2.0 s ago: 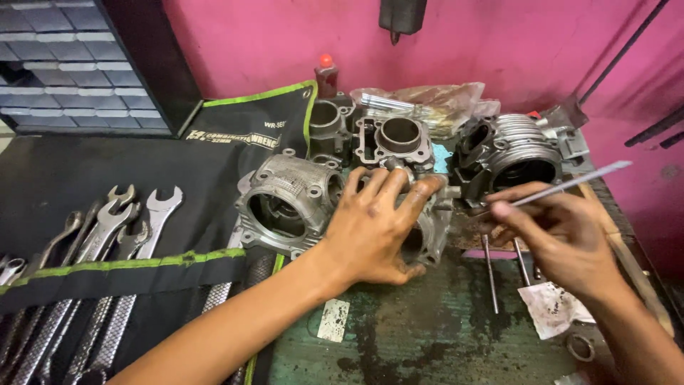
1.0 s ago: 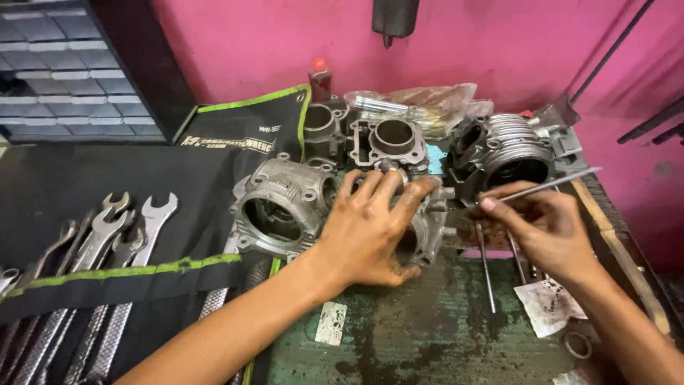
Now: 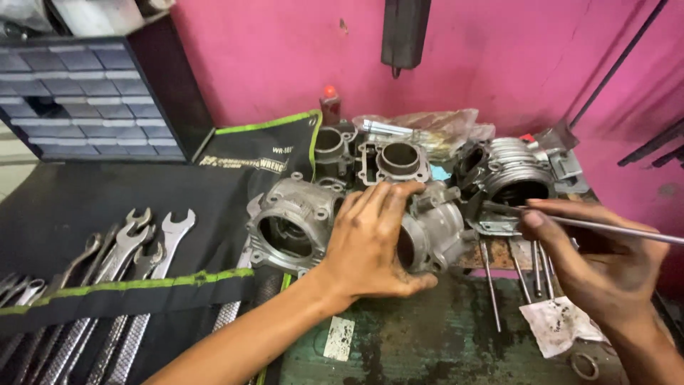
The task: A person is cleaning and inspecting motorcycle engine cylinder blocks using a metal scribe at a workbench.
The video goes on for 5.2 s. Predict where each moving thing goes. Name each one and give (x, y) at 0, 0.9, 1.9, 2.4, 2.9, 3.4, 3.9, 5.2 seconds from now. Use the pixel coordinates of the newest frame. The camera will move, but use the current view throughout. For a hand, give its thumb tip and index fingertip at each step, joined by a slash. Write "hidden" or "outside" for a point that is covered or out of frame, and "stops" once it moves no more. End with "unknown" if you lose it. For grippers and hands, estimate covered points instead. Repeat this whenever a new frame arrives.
smooth grey metal cylinder block: (423, 233) (414, 232) (420, 238) (418, 243) (417, 251) (415, 255) (413, 256) (409, 258)
long thin metal scribe: (586, 224) (562, 226) (565, 227) (550, 173) (521, 187) (520, 190) (507, 205) (503, 240)
left hand: (442, 280)/(421, 188) (436, 255)/(389, 187) (448, 273)/(409, 179) (442, 283)/(429, 194) (440, 290)/(426, 203) (428, 299)/(422, 220) (418, 299)/(412, 221) (414, 298)/(410, 216)
right hand: (530, 211)/(540, 202) (496, 225)/(500, 213) (497, 225)/(500, 215) (490, 184)/(490, 178) (475, 214)/(472, 208) (475, 207)/(474, 199) (466, 219)/(461, 209) (467, 261)/(453, 248)

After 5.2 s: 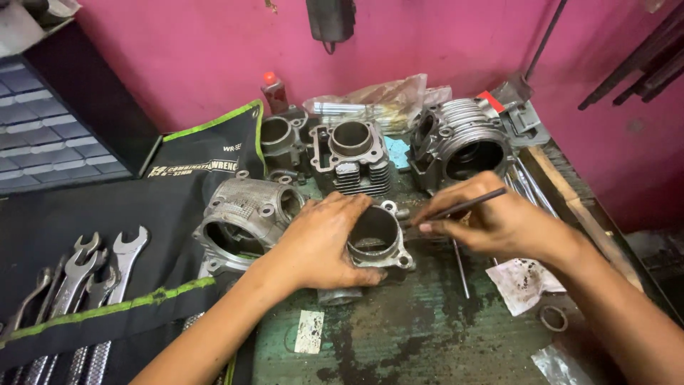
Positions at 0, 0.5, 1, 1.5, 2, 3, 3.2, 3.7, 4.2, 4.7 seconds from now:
smooth grey metal cylinder block: (372, 240) (372, 238) (372, 241) (372, 240) (365, 239) (385, 229) (373, 227) (350, 216) stops
long thin metal scribe: (455, 209) (453, 200) (474, 166) (474, 167) (454, 174) (471, 169) (472, 175) (462, 237) (454, 247) (458, 257)
left hand: (380, 280)/(368, 197) (377, 283)/(366, 203) (379, 285)/(366, 202) (379, 283)/(367, 201) (347, 325)/(341, 189) (382, 296)/(367, 172) (383, 285)/(358, 164) (359, 264)/(347, 163) (359, 263)/(352, 178) (359, 265)/(353, 179)
right hand: (422, 235)/(408, 224) (416, 219)/(407, 211) (422, 198)/(417, 190) (421, 197)/(419, 188) (420, 197)/(417, 195) (425, 189)/(421, 184) (421, 194)/(417, 185) (419, 235)/(414, 223) (410, 249)/(400, 229) (422, 258)/(415, 245)

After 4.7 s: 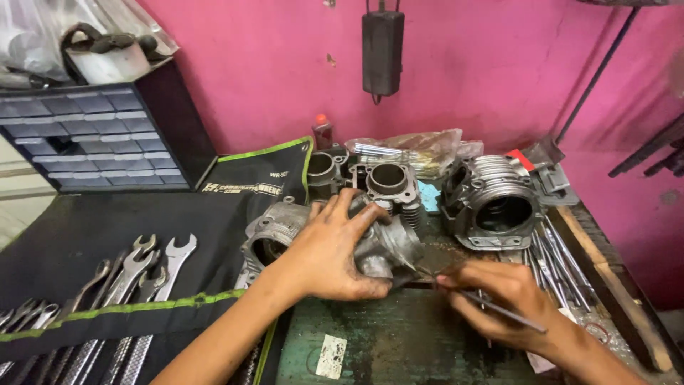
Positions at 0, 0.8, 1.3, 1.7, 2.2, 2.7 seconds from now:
long thin metal scribe: (481, 299) (477, 301) (481, 299) (482, 298) (474, 275) (501, 266)
right hand: (447, 296)/(441, 283) (439, 290)/(444, 286) (438, 287)/(437, 276) (438, 290)/(434, 279) (426, 274)/(424, 263) (444, 269)/(439, 259)

